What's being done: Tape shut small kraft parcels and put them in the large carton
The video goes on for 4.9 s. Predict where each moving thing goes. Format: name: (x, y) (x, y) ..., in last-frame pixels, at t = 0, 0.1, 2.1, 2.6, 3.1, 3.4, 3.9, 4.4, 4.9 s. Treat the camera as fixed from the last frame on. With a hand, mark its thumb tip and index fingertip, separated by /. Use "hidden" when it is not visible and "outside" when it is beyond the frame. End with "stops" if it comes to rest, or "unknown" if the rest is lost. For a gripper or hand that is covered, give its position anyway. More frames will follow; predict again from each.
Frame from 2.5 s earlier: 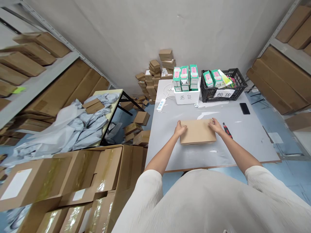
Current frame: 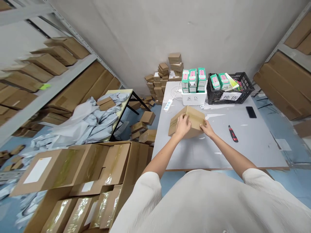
small taped kraft box: (188, 122) (188, 122) (196, 125) (203, 129) (199, 128) (196, 128) (194, 127) (198, 127) (202, 124)
red and black utility knife: (233, 134) (233, 134) (233, 134) (233, 134) (230, 132) (228, 131) (224, 130) (226, 117) (203, 119)
right hand: (162, 125)/(164, 119) (162, 124)/(165, 118) (171, 128)/(171, 125) (179, 132)/(177, 128) unknown

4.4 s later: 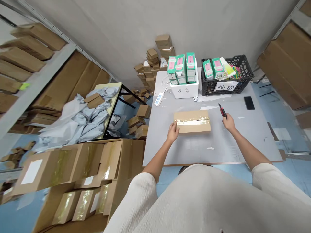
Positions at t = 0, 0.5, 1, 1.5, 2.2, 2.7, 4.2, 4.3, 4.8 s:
red and black utility knife: (223, 113) (195, 118) (184, 117) (183, 117) (187, 118) (211, 119) (230, 123) stops
left hand: (141, 128)/(139, 122) (143, 129)/(145, 125) (144, 130)/(147, 125) (145, 130)/(147, 125) (144, 130)/(146, 125) (143, 131)/(146, 125) (149, 129)/(149, 122) (156, 129)/(156, 121) (163, 132)/(163, 121)
right hand: (185, 117)/(183, 117) (159, 121)/(158, 120) (151, 122)/(151, 122) (151, 121)/(151, 121) (155, 121)/(155, 121) (170, 120)/(171, 121) (186, 120)/(185, 120) stops

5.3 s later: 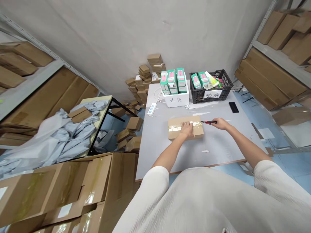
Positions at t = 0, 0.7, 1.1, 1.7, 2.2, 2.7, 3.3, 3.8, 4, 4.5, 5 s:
small taped kraft box: (186, 127) (179, 129) (179, 130) (179, 131) (179, 131) (180, 131) (180, 132) stops
red and black utility knife: (210, 122) (202, 124) (200, 126) (204, 130) (204, 132) (206, 135) (204, 128) (204, 133) stops
left hand: (156, 138)/(155, 127) (150, 143)/(150, 132) (149, 145)/(150, 133) (150, 144)/(150, 133) (150, 144)/(150, 133) (150, 144)/(151, 132) (150, 132)/(150, 127) (149, 132)/(150, 123) stops
right hand: (174, 124)/(173, 125) (168, 128)/(167, 128) (166, 130)/(165, 130) (166, 134)/(168, 135) (166, 136)/(168, 137) (166, 138)/(169, 138) (168, 130)/(169, 132) (167, 134)/(165, 131) stops

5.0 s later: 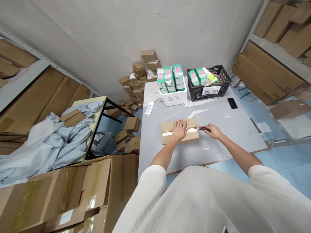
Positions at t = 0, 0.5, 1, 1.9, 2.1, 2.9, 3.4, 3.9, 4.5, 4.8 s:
small taped kraft box: (180, 131) (180, 130) (178, 124) (180, 122) (180, 122) (179, 128) (176, 126) stops
red and black utility knife: (204, 129) (203, 119) (184, 113) (188, 119) (189, 118) (193, 120) (199, 120) (199, 121) (195, 120) (200, 122)
left hand: (150, 129)/(149, 122) (151, 130)/(148, 122) (144, 141)/(142, 129) (152, 133)/(145, 126) (155, 137)/(145, 125) (150, 142)/(150, 128) (144, 138)/(149, 129) stops
right hand: (167, 131)/(165, 128) (166, 124)/(165, 122) (152, 123)/(152, 123) (152, 127)/(154, 128) (153, 126)/(154, 126) (157, 126)/(158, 127) (163, 125)/(165, 127) (164, 127)/(164, 127) (163, 126)/(162, 126) (164, 130)/(166, 130)

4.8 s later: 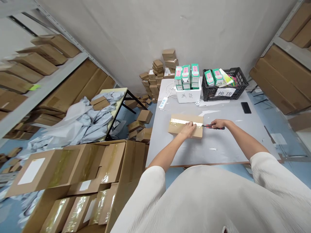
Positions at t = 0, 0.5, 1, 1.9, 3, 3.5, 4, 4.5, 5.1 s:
red and black utility knife: (212, 126) (214, 131) (213, 132) (215, 133) (212, 131) (212, 130) (215, 127) (214, 124) (214, 127)
left hand: (152, 137)/(158, 128) (152, 137)/(158, 128) (152, 137)/(158, 128) (153, 137)/(158, 127) (156, 125)/(157, 117) (157, 124)/(157, 120) (156, 125)/(157, 119) (156, 126)/(156, 120) (152, 135)/(152, 126)
right hand: (173, 130)/(175, 130) (172, 133)/(175, 133) (171, 133)/(173, 133) (172, 133)/(174, 134) (172, 132)/(170, 128) (173, 131)/(170, 128) (177, 128)/(175, 124) (176, 128)/(175, 125) (179, 133)/(181, 132)

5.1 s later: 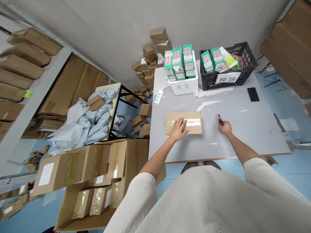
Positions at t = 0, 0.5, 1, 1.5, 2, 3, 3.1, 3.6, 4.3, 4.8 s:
small taped kraft box: (183, 123) (181, 122) (188, 120) (191, 116) (192, 118) (189, 116) (189, 115) (190, 114) (190, 115) (191, 119)
red and black utility knife: (221, 121) (218, 119) (214, 134) stops
left hand: (150, 130)/(150, 121) (150, 131)/(149, 121) (148, 128)/(147, 124) (137, 125)/(133, 120) (138, 125)/(134, 120) (137, 127)/(136, 125) (137, 126)/(136, 124) (139, 131)/(138, 123) (137, 136)/(139, 136) (142, 147)/(144, 149)
right hand: (181, 125)/(183, 124) (180, 124)/(183, 122) (158, 122)/(157, 113) (160, 121)/(159, 112) (159, 117)/(160, 111) (160, 108)/(161, 104) (159, 110)/(159, 106) (158, 110)/(159, 109) (160, 113)/(158, 107) (155, 119)/(157, 108)

